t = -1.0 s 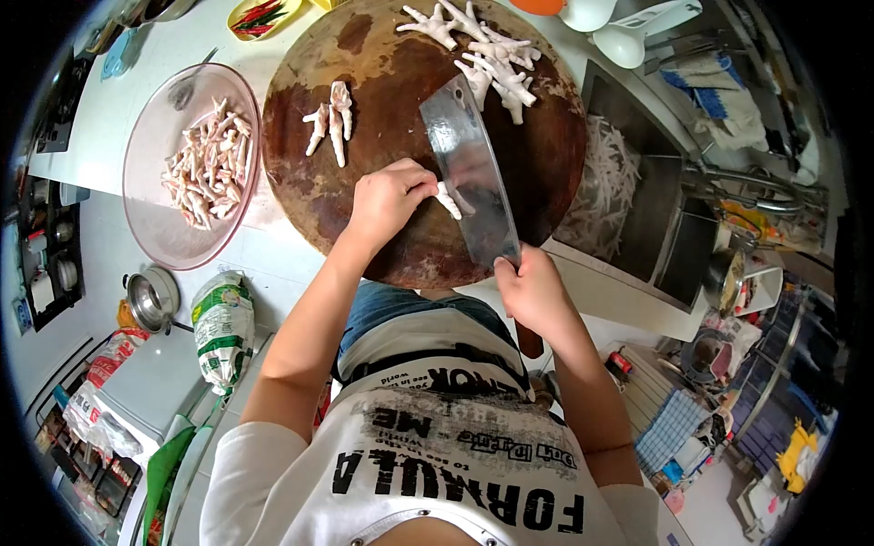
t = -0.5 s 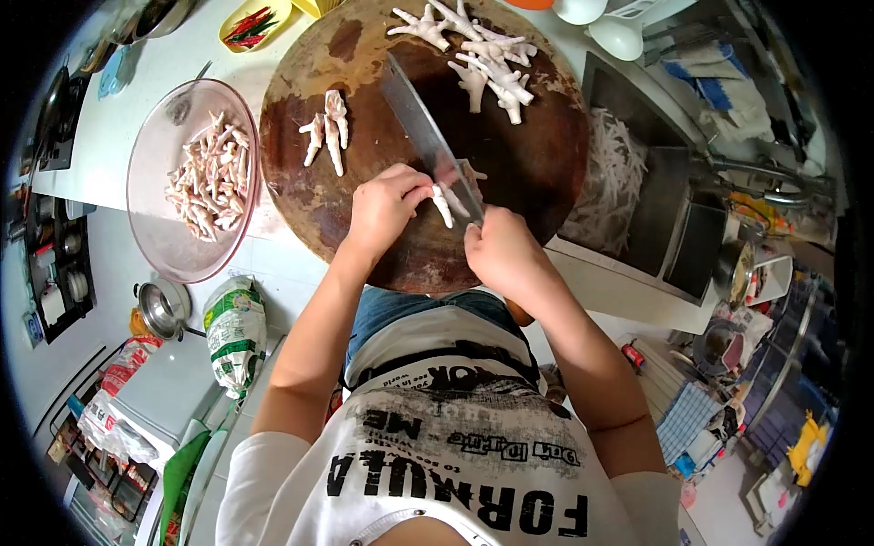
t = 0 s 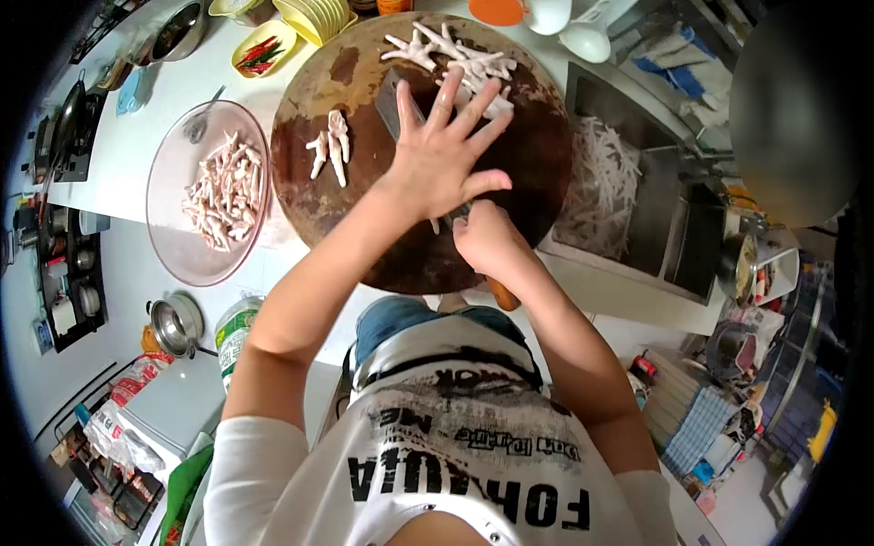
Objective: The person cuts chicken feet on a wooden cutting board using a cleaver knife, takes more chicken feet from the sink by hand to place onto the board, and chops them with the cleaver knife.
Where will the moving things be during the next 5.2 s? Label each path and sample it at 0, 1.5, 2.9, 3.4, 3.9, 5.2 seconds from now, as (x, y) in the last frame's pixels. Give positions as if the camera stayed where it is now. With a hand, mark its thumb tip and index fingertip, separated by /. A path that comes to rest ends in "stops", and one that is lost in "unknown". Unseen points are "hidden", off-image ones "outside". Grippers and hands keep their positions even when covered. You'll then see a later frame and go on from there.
steel cleaver with wooden handle: (399, 112) (602, 174) (564, 166) (569, 181) (535, 193) (505, 204)
raw chicken foot: (436, 224) (484, 217) (321, 181) stops
raw chicken foot: (457, 101) (457, 101) (457, 101) (466, 156) (474, 196) (472, 195)
left hand: (515, 180)/(513, 106) (465, 210)/(501, 199) (444, 125)/(435, 115) (482, 160)/(453, 146) (468, 198)/(452, 208) (470, 206)/(453, 212)
right hand: (457, 220)/(469, 228) (594, 260)/(593, 275) (567, 235)/(567, 255) (572, 251)/(572, 272) (548, 271)/(548, 281) (529, 282)/(528, 281)

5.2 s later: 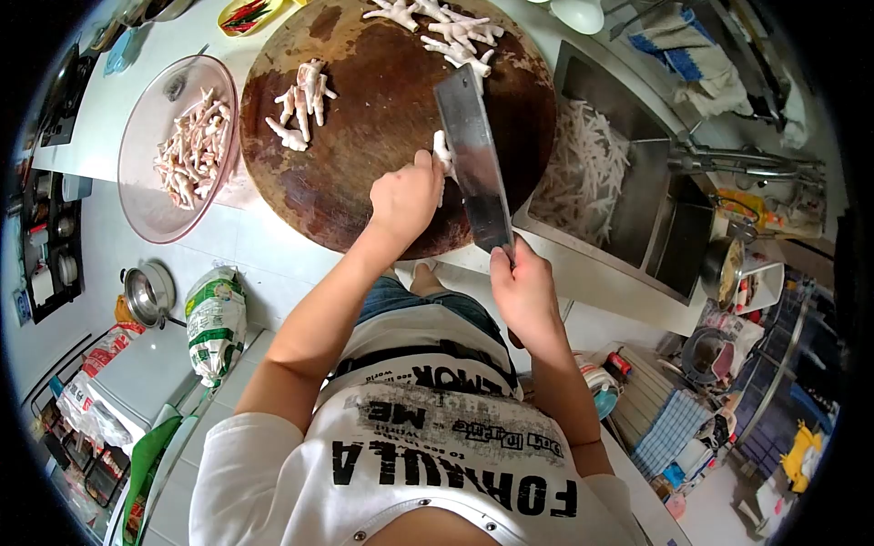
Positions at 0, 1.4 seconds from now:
steel cleaver with wooden handle: (475, 164) (450, 95)
right hand: (497, 250)/(497, 250) (476, 185)/(486, 196)

